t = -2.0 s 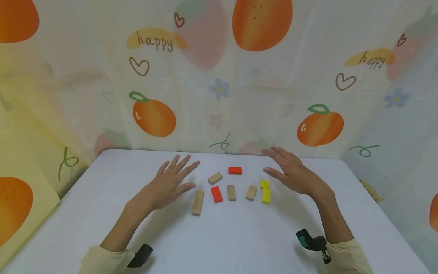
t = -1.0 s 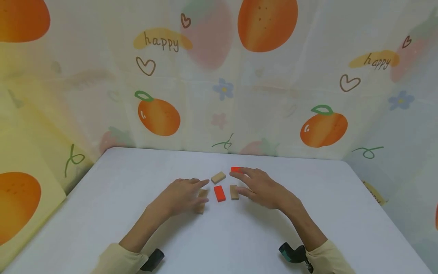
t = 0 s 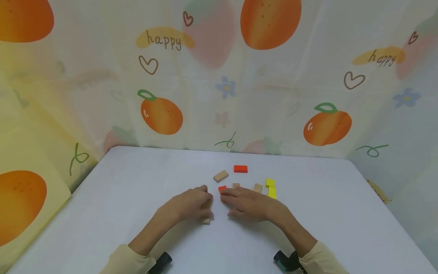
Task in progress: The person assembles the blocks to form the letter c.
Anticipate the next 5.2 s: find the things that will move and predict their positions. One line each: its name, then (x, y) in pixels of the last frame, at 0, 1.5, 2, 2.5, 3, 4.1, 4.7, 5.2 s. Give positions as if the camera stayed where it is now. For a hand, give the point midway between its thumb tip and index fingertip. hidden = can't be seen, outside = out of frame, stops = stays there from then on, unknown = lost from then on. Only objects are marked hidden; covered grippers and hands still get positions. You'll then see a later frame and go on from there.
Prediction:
long wooden block: (207, 213) (222, 230) stops
red block: (223, 191) (234, 209) stops
left hand: (207, 210) (218, 227) (212, 245) (210, 249) (217, 241) stops
right hand: (221, 206) (231, 210) (231, 209) (229, 208) (228, 209) (228, 210) (232, 203) (241, 176)

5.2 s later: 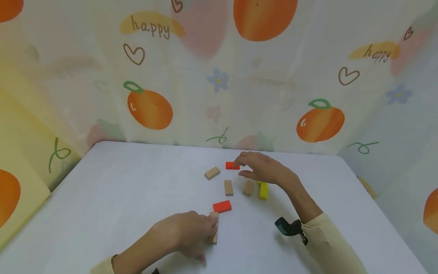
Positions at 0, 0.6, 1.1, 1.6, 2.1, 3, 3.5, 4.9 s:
red block: (233, 165) (233, 165) (232, 166) (232, 165) (234, 163) (236, 191) (232, 222) (217, 251)
right hand: (233, 174) (228, 166) (228, 168) (227, 167) (229, 166) (234, 196) (231, 225) (219, 260)

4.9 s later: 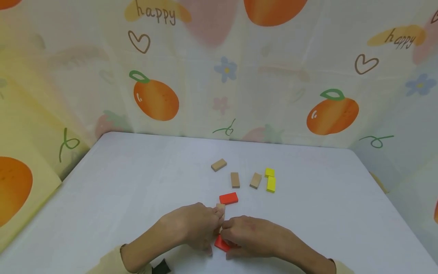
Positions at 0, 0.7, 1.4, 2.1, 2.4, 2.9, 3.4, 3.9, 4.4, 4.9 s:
right hand: (226, 252) (224, 249) (223, 249) (222, 249) (222, 247) (222, 247) (227, 240) (245, 194) (251, 184) (253, 188)

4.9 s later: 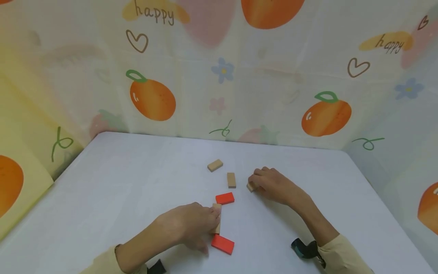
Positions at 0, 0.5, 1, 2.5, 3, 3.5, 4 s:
short wooden block: (252, 186) (247, 192) (241, 197) stops
right hand: (249, 188) (243, 193) (238, 198) stops

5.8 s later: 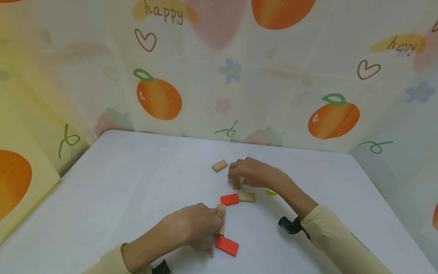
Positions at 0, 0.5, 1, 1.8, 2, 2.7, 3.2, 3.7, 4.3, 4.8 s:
short wooden block: (236, 183) (237, 183) (237, 176) (250, 183) (252, 188) (254, 208) (253, 231) (247, 249) stops
right hand: (232, 183) (233, 183) (235, 176) (251, 186) (253, 191) (255, 212) (252, 233) (244, 249) stops

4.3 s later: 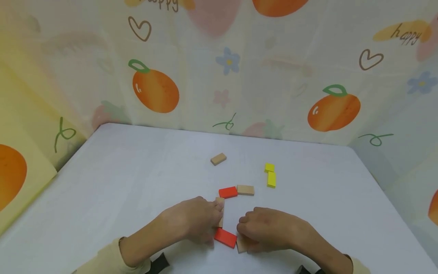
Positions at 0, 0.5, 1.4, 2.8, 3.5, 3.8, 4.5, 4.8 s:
right hand: (244, 243) (243, 242) (243, 246) (243, 246) (244, 210) (237, 181) (216, 161) (215, 162)

